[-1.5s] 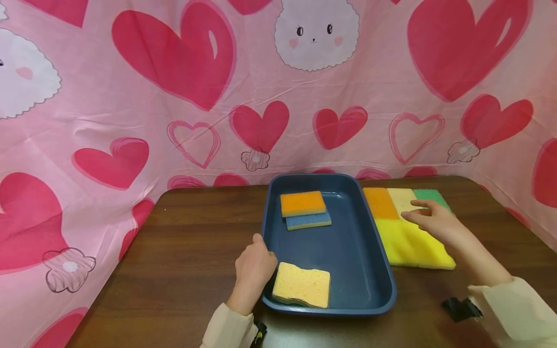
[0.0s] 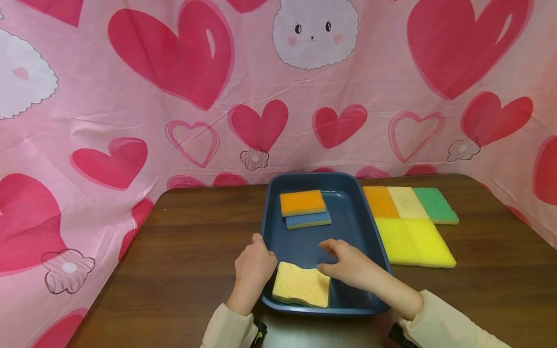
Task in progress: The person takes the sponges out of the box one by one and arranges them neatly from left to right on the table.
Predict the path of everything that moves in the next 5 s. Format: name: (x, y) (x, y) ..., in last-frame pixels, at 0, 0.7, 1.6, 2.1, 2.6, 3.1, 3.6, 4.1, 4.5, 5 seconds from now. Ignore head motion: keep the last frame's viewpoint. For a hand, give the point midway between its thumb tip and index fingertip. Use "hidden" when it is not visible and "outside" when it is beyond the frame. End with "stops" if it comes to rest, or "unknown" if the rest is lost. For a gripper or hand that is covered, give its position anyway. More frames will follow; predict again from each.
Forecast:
pale yellow wavy sponge: (301, 285) (301, 285) (301, 285) (301, 287) (301, 287) (304, 285) (309, 277) (317, 262) (328, 251) (351, 232)
right hand: (318, 261) (314, 283) (315, 289) (313, 287) (313, 286) (316, 284) (323, 276) (333, 262) (345, 251) (371, 234)

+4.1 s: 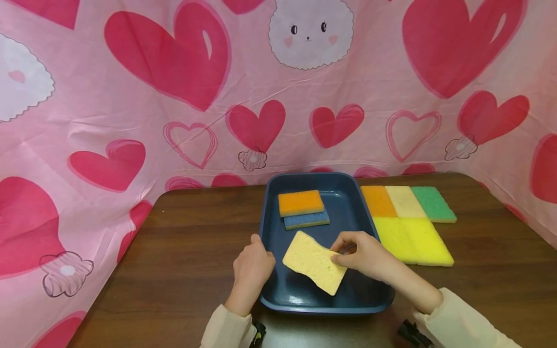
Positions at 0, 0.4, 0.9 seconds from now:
pale yellow wavy sponge: (315, 262) (326, 251) (348, 231)
right hand: (331, 261) (343, 250) (369, 233)

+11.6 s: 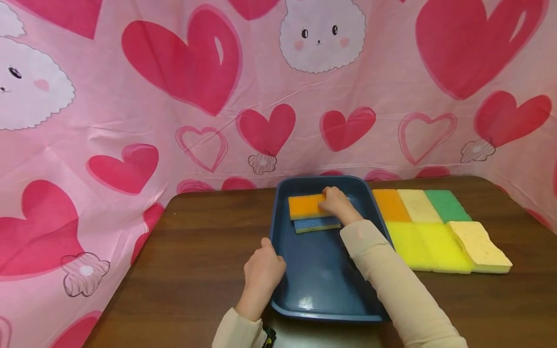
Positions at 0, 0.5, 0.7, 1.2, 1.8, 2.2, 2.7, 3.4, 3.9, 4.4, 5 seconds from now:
orange scouring sponge: (312, 206) (312, 207) (314, 207) (314, 208) (314, 207) (315, 208) (316, 208) (321, 205) (325, 202) (321, 200) (319, 196)
right hand: (322, 199) (319, 201) (319, 203) (321, 205) (320, 204) (322, 203) (323, 199) (330, 196) stops

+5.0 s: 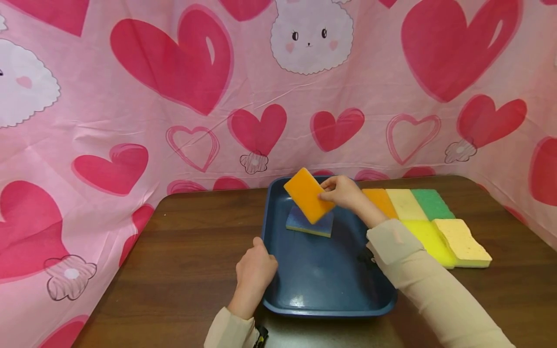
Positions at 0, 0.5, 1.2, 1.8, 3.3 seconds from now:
orange scouring sponge: (310, 195) (315, 194) (333, 182) (341, 184) (383, 197)
right hand: (321, 194) (328, 194) (346, 186) (354, 189) (400, 202)

